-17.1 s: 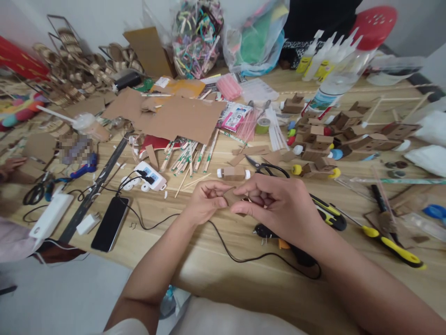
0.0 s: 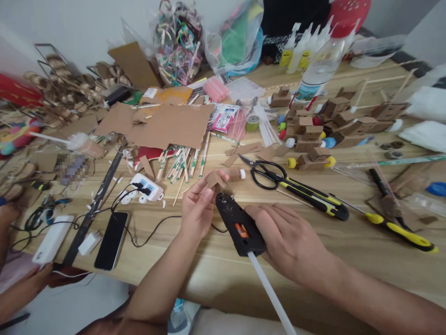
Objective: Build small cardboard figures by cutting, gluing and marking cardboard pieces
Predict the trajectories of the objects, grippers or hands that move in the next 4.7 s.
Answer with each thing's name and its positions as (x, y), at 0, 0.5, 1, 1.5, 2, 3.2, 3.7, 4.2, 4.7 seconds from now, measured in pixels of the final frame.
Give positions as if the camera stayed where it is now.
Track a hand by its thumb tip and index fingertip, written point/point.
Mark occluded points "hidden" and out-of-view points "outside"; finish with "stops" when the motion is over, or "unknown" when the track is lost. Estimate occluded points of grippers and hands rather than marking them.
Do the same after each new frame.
black hot glue gun: (239, 226) (238, 219) (239, 224) (234, 222) (235, 221) (238, 221) (238, 222) (257, 232) (262, 222)
left hand: (215, 187)/(216, 172) (216, 190)/(213, 172) (215, 187)/(218, 172) (215, 193)/(213, 173) (214, 196)/(214, 174) (214, 197)/(214, 175) (214, 196)/(213, 174) (202, 183)/(204, 169) (199, 179)/(200, 168)
right hand: (257, 222)/(243, 229) (255, 218)/(248, 228) (256, 222)/(243, 230) (254, 217)/(240, 221) (253, 214)/(239, 219) (255, 215)/(246, 227) (264, 218)/(252, 233) (258, 232)/(254, 235) (261, 212)/(279, 241)

